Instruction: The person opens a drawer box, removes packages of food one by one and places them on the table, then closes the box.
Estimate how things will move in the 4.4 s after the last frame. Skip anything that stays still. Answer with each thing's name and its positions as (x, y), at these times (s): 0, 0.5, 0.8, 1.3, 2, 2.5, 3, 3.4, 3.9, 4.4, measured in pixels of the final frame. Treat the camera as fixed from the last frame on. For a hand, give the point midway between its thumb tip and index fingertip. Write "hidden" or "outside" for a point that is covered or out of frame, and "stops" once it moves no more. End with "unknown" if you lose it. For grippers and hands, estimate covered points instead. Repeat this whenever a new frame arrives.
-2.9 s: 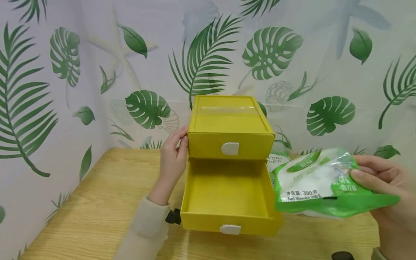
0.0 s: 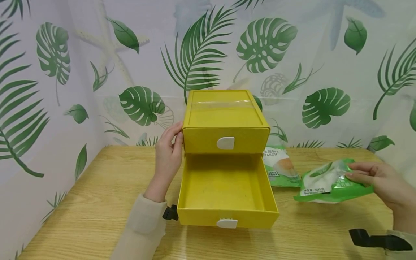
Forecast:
green and white sugar bag: (330, 183) (328, 184) (330, 186) (330, 187) (331, 190) (328, 190) (327, 188) (327, 184) (324, 179) (321, 173)

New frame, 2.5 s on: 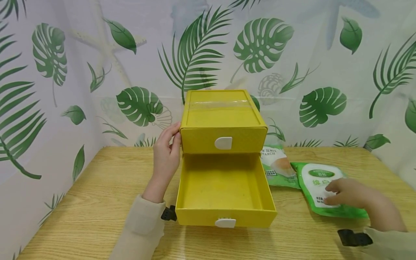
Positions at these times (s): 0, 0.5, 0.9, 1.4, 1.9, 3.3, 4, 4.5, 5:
green and white sugar bag: (324, 188) (323, 187) (323, 183) (322, 178) (319, 171) (314, 163) (315, 162) (308, 162) (308, 162)
right hand: (321, 190) (317, 191) (317, 191) (315, 186) (314, 182) (310, 173) (310, 171) (305, 162) (294, 154)

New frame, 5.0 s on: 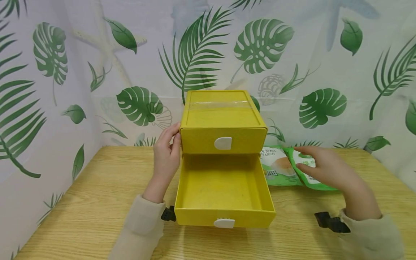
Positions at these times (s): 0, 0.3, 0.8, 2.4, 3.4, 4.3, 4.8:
yellow middle drawer with white tab handle: (224, 197) (224, 197) (224, 197) (224, 197) (223, 195) (221, 185) (218, 180)
right hand: (294, 155) (287, 154) (277, 152) (231, 223) (227, 224) (230, 200) (225, 195)

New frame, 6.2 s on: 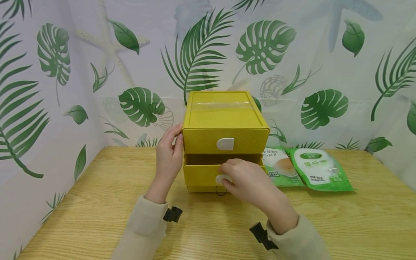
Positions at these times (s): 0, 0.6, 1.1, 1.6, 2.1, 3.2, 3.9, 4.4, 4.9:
right hand: (226, 175) (225, 166) (225, 163) (225, 163) (229, 166) (228, 175) (226, 182) (226, 184) (229, 188)

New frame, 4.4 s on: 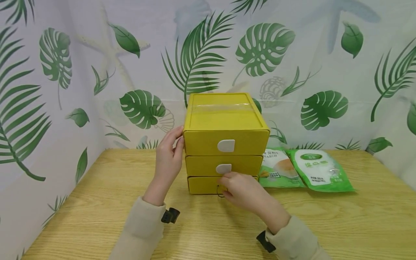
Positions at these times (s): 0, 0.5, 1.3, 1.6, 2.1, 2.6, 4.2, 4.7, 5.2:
yellow bottom drawer with black loop handle: (215, 185) (215, 185) (215, 185) (215, 185) (215, 185) (215, 185) (226, 218) (227, 225) (228, 233)
right hand: (227, 185) (230, 190) (228, 197) (230, 199) (230, 199) (229, 200) (237, 255) unknown

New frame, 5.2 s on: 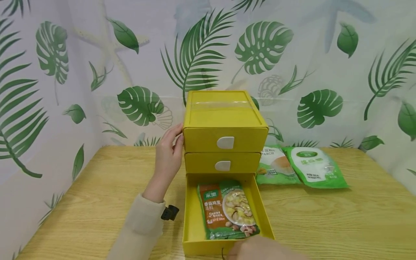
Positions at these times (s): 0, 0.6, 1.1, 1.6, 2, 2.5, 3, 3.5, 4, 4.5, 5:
green and orange soup mix packet: (227, 210) (227, 210) (227, 210) (222, 212) (214, 213) (207, 212) (207, 212) (208, 212) (205, 212) (205, 208) (206, 206)
right hand: outside (239, 220) (241, 209) (242, 214) (238, 214) (234, 215) (241, 214) (238, 217) (235, 209) (231, 193) (232, 191)

